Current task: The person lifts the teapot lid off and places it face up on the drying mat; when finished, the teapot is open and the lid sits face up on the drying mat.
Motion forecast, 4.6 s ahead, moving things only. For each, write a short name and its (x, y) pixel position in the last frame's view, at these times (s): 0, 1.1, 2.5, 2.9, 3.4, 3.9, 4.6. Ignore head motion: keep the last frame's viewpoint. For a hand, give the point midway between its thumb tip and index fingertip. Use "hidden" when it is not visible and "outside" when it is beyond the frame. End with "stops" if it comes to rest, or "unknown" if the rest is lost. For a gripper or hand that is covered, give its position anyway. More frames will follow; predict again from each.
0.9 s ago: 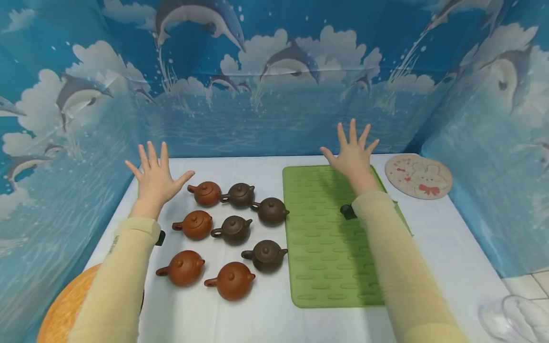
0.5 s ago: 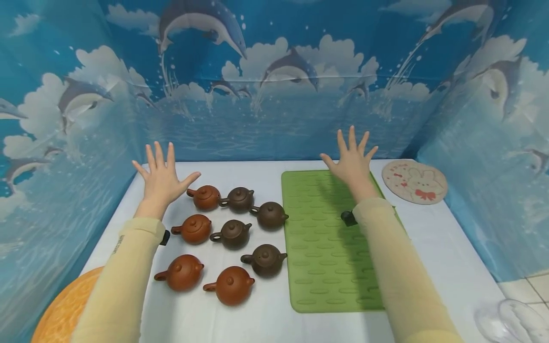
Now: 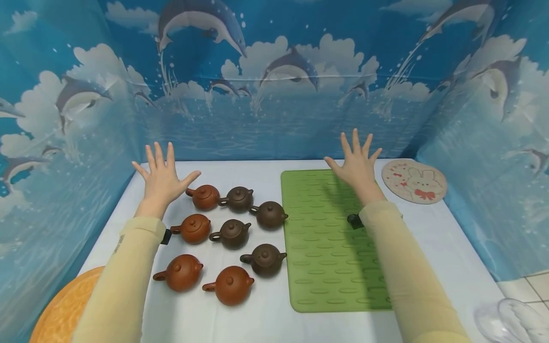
dark brown teapot lid: (266, 255) (266, 255) (266, 255) (264, 254) (307, 249) (321, 260) (326, 271)
left hand: (193, 158) (200, 161) (260, 252) stops

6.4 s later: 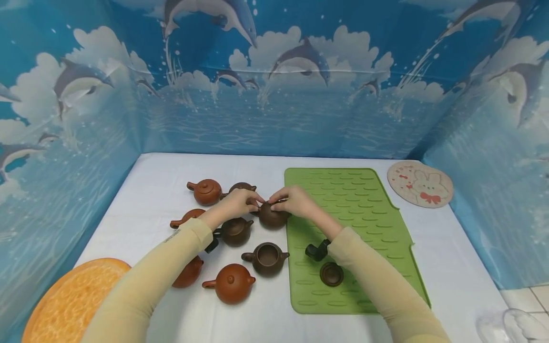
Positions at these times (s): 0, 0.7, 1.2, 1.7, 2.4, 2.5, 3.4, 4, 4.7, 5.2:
dark brown teapot lid: (273, 210) (274, 209) (311, 212) (349, 234) (366, 264) (366, 269) (366, 262) stops
left hand: (270, 206) (269, 206) (269, 206) (269, 206) (269, 205) (269, 205) (262, 190) (231, 177) (238, 188) (238, 192)
right hand: (278, 205) (280, 204) (322, 207) (359, 228) (373, 258) (372, 260) (356, 232) (276, 180) (247, 185) (247, 189)

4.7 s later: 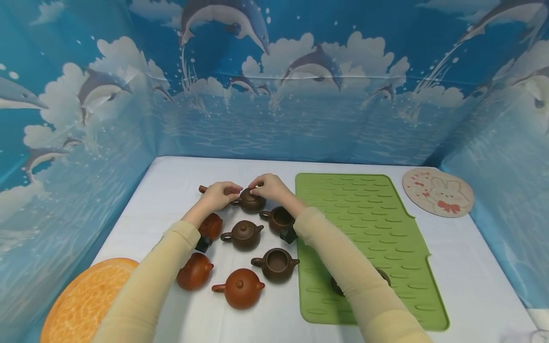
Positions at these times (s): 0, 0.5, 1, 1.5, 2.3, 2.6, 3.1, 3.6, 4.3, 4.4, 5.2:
dark brown teapot lid: (250, 195) (251, 196) (251, 196) (277, 184) (399, 243) (410, 269) (410, 282) (407, 279) stops
left hand: (249, 192) (249, 196) (249, 198) (249, 198) (249, 198) (249, 198) (249, 199) (249, 199) (245, 194) (241, 200) (235, 224)
right hand: (258, 190) (258, 193) (258, 193) (288, 181) (404, 237) (417, 266) (420, 277) (418, 271) (370, 225) (344, 216) (253, 215)

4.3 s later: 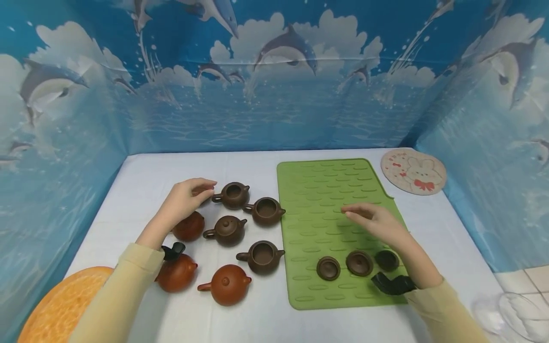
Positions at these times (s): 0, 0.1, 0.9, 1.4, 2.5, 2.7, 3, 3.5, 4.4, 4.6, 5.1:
dark brown teapot lid: (227, 226) (227, 226) (227, 226) (227, 225) (284, 202) (301, 205) (315, 205) (319, 216) (315, 220) stops
left hand: (224, 189) (219, 195) (215, 220) (222, 226) (223, 226) (223, 226) (223, 226) (223, 226) (224, 226) (224, 225) (220, 232)
right hand: (351, 211) (325, 204) (233, 210) (231, 223) (295, 199) (311, 201) (325, 198) (328, 208) (328, 211) (327, 209) (304, 209)

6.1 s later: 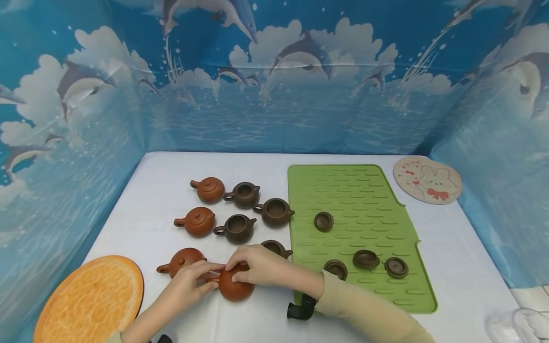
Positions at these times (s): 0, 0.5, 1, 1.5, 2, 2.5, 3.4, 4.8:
red clay teapot lid: (235, 278) (235, 278) (265, 259) (351, 214) (369, 215) (356, 219) (351, 217) (351, 217)
left hand: (231, 276) (231, 279) (231, 279) (231, 279) (231, 279) (231, 279) (207, 257) (180, 262)
right hand: (238, 274) (238, 279) (273, 253) (360, 208) (375, 207) (364, 211) (353, 195) (186, 263)

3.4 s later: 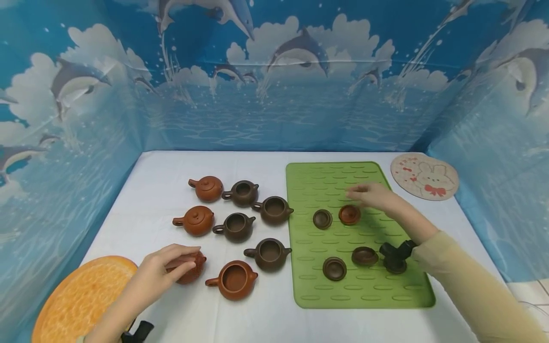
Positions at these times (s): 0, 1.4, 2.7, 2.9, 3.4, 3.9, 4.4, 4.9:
red clay teapot lid: (185, 262) (183, 263) (297, 211) (338, 209) (384, 207) (381, 216) stops
left hand: (206, 256) (179, 262) (180, 264) (179, 265) (179, 264) (180, 264) (179, 263) (175, 222)
right hand: (352, 192) (185, 263) (305, 209) (342, 204) (396, 200) (390, 209) (391, 209) (359, 177)

